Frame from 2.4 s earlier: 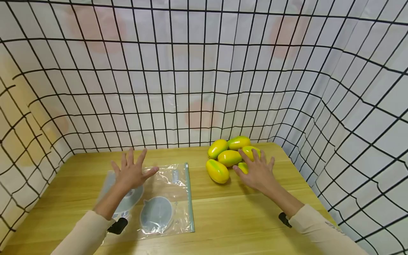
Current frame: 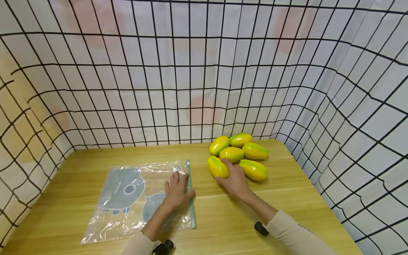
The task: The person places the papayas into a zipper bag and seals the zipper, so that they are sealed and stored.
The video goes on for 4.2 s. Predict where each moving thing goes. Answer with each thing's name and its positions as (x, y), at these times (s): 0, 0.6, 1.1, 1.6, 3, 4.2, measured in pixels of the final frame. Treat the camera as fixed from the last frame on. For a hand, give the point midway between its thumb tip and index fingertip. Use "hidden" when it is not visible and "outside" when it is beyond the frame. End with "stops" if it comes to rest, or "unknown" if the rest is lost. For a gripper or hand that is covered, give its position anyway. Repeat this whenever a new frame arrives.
yellow-green papaya: (218, 168) (218, 168) (218, 168) hidden (217, 172) (204, 184)

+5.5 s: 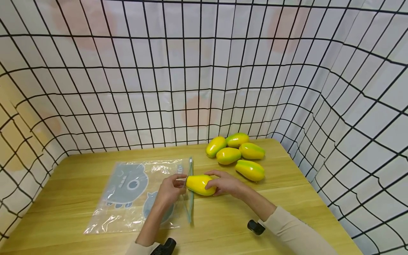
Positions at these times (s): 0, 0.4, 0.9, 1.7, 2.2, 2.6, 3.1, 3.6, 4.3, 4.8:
yellow-green papaya: (201, 185) (201, 185) (201, 185) (196, 183) (191, 177) (189, 178) (186, 181) (184, 176) (182, 175) (176, 170)
left hand: (189, 183) (188, 185) (185, 180) (185, 179) (181, 174) stops
right hand: (207, 179) (207, 180) (206, 180) (202, 178) (201, 172) (196, 173) (194, 175) (190, 172) (191, 172) (187, 170)

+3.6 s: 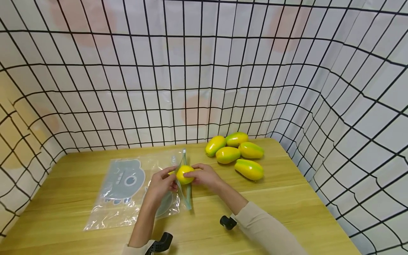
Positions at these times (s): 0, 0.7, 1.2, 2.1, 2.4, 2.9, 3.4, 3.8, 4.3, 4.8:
yellow-green papaya: (184, 175) (182, 174) (176, 169) (172, 167) (171, 166) (167, 164) stops
right hand: (189, 171) (191, 172) (187, 169) (187, 172) (186, 172) (185, 172) (186, 172) (194, 164) (207, 156) (221, 153)

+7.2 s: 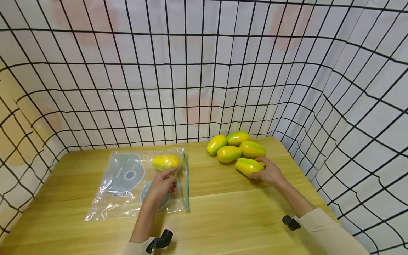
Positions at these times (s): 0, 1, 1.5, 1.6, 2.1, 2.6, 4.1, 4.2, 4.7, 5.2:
yellow-green papaya: (250, 168) (230, 168) (215, 172) (212, 173) (199, 180) (192, 184) (184, 185) (183, 185) (179, 186) (175, 187)
right hand: (255, 167) (235, 168) (220, 171) (216, 172) (203, 178) (197, 182) (195, 180) (194, 181) (191, 181) (188, 182)

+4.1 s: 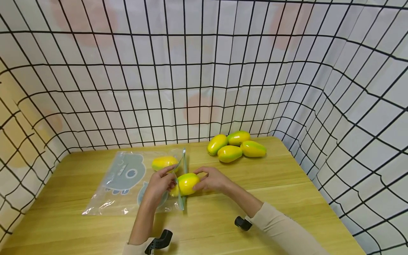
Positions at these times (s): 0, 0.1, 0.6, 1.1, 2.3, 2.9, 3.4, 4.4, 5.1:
yellow-green papaya: (184, 185) (184, 185) (179, 186) (176, 187) (170, 189) (167, 188) stops
right hand: (196, 180) (195, 181) (192, 181) (188, 182) (186, 185) (183, 184) (183, 181) (213, 159) (226, 152)

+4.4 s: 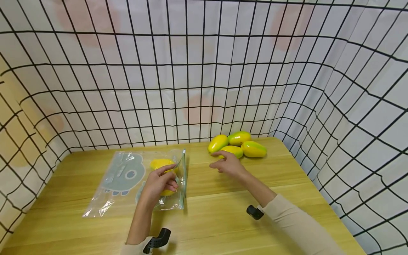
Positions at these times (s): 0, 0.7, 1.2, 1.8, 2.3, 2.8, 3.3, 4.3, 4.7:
yellow-green papaya: (231, 153) (231, 153) (230, 154) (230, 154) (230, 155) (229, 157) (227, 158) stops
right hand: (214, 159) (227, 152) (231, 149) (233, 150) (232, 152) (231, 154) (231, 156) (232, 159) (231, 159)

